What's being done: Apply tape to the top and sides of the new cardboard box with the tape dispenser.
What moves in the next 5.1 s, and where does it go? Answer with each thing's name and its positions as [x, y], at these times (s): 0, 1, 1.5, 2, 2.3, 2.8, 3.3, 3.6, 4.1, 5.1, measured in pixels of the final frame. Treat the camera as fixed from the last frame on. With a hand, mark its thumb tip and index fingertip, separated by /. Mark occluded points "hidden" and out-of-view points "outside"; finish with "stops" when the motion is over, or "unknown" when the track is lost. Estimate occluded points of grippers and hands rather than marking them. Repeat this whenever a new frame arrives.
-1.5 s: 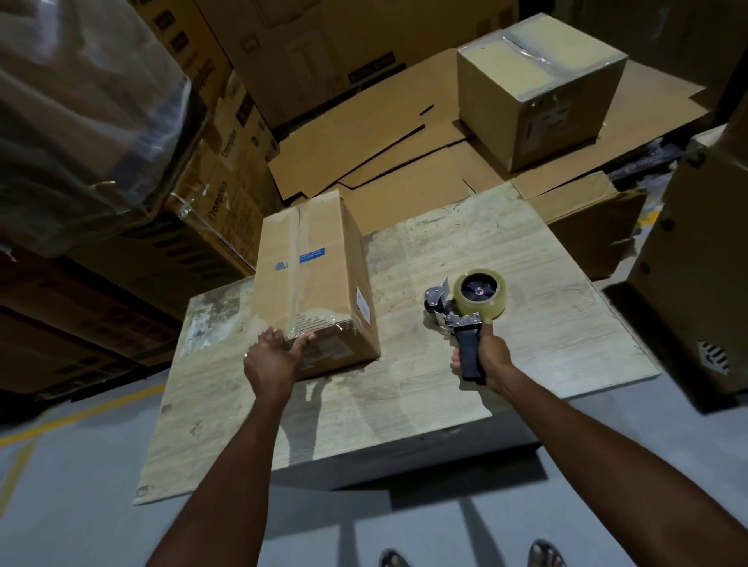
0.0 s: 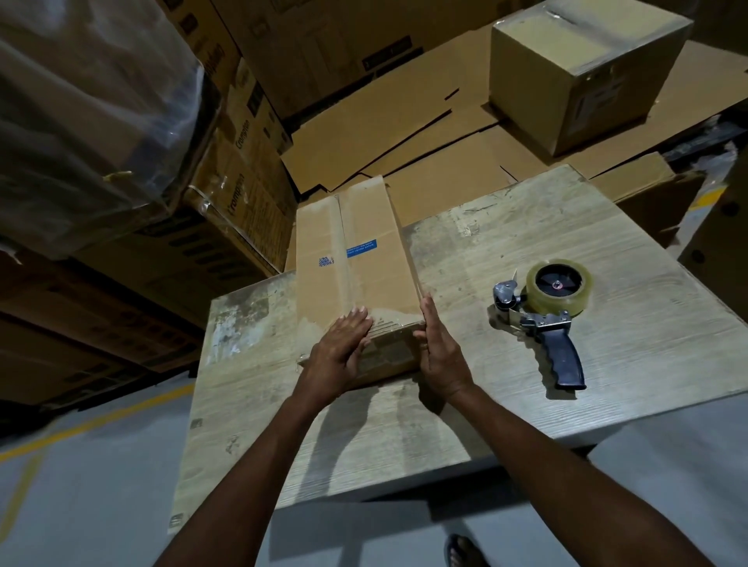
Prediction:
small cardboard box with blue label: [356, 281] [355, 282] [352, 286] [345, 290] [347, 289] [347, 289] [347, 292] stops
left hand: [364, 342]/[369, 315] [376, 337]/[369, 317] [358, 352]/[354, 320] [328, 348]/[324, 328] [332, 355]/[325, 328] [332, 356]/[325, 329] [287, 370]/[279, 357] [314, 361]/[298, 351] [302, 371]/[295, 360] [304, 382]/[301, 364]
right hand: [416, 334]/[424, 298] [402, 329]/[424, 298] [422, 346]/[436, 306] [375, 333]/[380, 308] [373, 345]/[375, 311] [357, 349]/[365, 317] [351, 355]/[352, 319] [349, 354]/[352, 320] [346, 355]/[350, 321] [331, 354]/[332, 326]

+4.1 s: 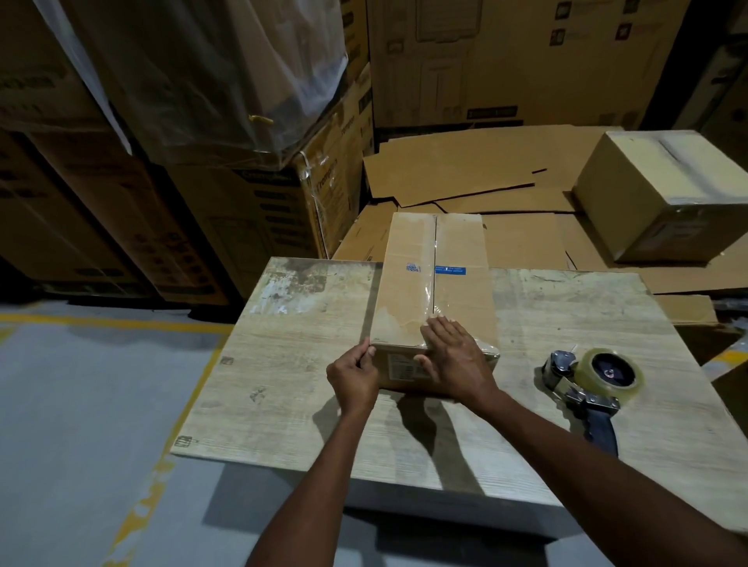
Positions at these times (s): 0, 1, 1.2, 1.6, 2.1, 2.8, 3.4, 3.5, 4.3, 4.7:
small cardboard box with blue label: [435, 302] [437, 303] [437, 302] [436, 301] [438, 302] [427, 301] [403, 303] [404, 303] [396, 301] [396, 302]
left hand: [368, 353]/[364, 341] [371, 363]/[375, 346] [348, 343]/[351, 331] [367, 360]/[382, 340] [351, 373]/[379, 345] [358, 365]/[369, 339] [425, 362]/[397, 315] [434, 362]/[403, 313] [386, 361]/[360, 300] [380, 355]/[366, 300]
right hand: [416, 355]/[425, 327] [410, 349]/[410, 325] [412, 362]/[406, 336] [400, 360]/[390, 326] [483, 373]/[470, 344] [490, 352]/[465, 330] [457, 342]/[431, 301] [452, 335]/[428, 296] [448, 336]/[428, 275] [437, 323]/[423, 282]

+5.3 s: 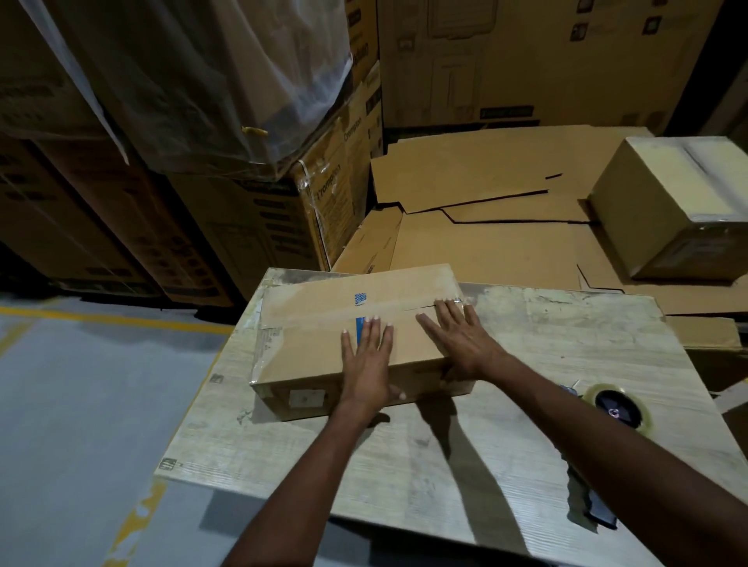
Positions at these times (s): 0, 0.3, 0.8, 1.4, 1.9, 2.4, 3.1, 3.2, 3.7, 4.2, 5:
small cardboard box with blue label: [362, 339] [358, 344] [344, 352] [353, 351] [431, 332] [433, 340] [446, 348] [444, 347] [435, 339] [435, 339] [442, 344]
left hand: [402, 389]/[386, 319] [386, 390]/[385, 330] [381, 417]/[373, 344] [411, 419]/[381, 353] [383, 415]/[388, 347] [385, 396]/[389, 352] [425, 394]/[414, 351] [414, 397]/[409, 357] [394, 390]/[406, 359] [416, 398]/[406, 362] [418, 406]/[407, 358]
right hand: [441, 377]/[421, 307] [431, 390]/[419, 320] [394, 366]/[405, 323] [420, 308]/[427, 293] [478, 342]/[492, 342] [488, 370]/[492, 372] [526, 406]/[524, 390] [487, 403]/[486, 380] [435, 397]/[448, 380] [451, 421]/[447, 377] [482, 416]/[487, 377]

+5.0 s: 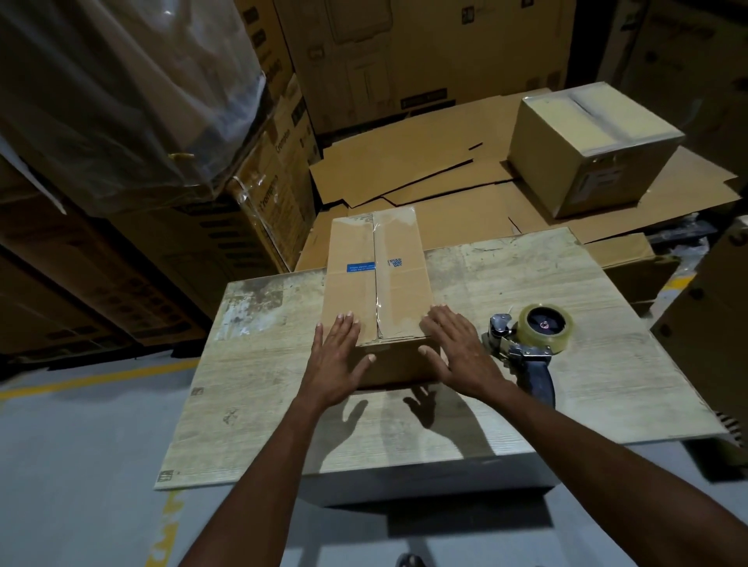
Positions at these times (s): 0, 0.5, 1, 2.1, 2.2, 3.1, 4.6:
small cardboard box with blue label: [380, 297] [384, 296] [385, 293] [377, 300] [374, 303] [375, 312] [375, 312]
tape dispenser with clear tape roll: [532, 347] [532, 347] [542, 340] [496, 285] [469, 277] [354, 224] [343, 316]
left hand: [371, 354]/[356, 319] [443, 319]/[411, 297] [448, 329]/[409, 299] [409, 347]/[394, 331] [386, 333]/[383, 338] [304, 304]/[325, 315] [291, 323]/[291, 337]
right hand: [424, 346]/[425, 316] [593, 367]/[569, 390] [554, 349]/[519, 370] [505, 284]/[490, 320] [481, 272]/[467, 311] [378, 216]/[376, 262] [366, 306]/[384, 344]

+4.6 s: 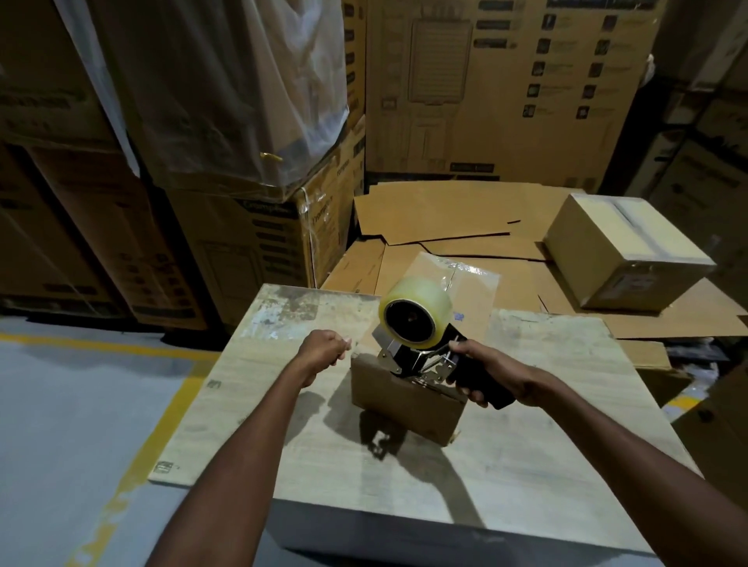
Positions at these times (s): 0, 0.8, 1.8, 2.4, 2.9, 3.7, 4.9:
small cardboard box with blue label: [423, 348] [423, 348] [426, 348] [430, 347] [432, 346] [436, 344] [441, 329]
tape dispenser with clear tape roll: [430, 347] [423, 356] [420, 357] [460, 373] [461, 373] [502, 395] [547, 418]
left hand: [347, 340]/[346, 353] [353, 341]/[346, 356] [357, 392]/[364, 347] [363, 390]/[364, 347] [370, 398]/[380, 350] [429, 380]/[379, 350] [440, 368]/[389, 355]
right hand: [450, 344]/[453, 386] [444, 355]/[452, 398] [440, 352]/[446, 398] [487, 367]/[489, 413] [491, 367]/[496, 412] [541, 392]/[534, 438] [566, 420]/[550, 463]

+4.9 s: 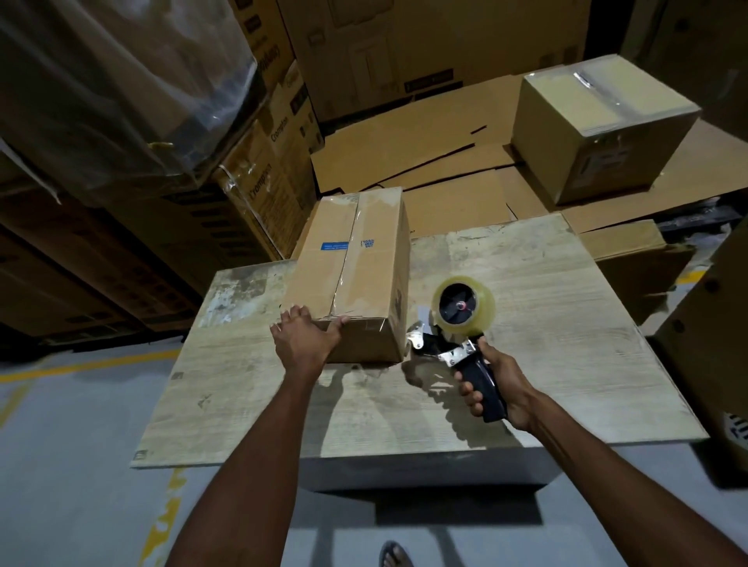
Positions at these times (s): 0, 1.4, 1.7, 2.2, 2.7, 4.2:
tape dispenser with clear tape roll: [458, 339] [501, 328] stops
left hand: [344, 315]/[301, 314] [323, 324]/[304, 307] [305, 329]/[307, 315] [342, 320]/[354, 295] stops
right hand: [476, 337]/[458, 383] [427, 334]/[426, 320] [403, 335]/[406, 310] [391, 345]/[396, 303] [391, 318]/[398, 292] [379, 328]/[394, 288]

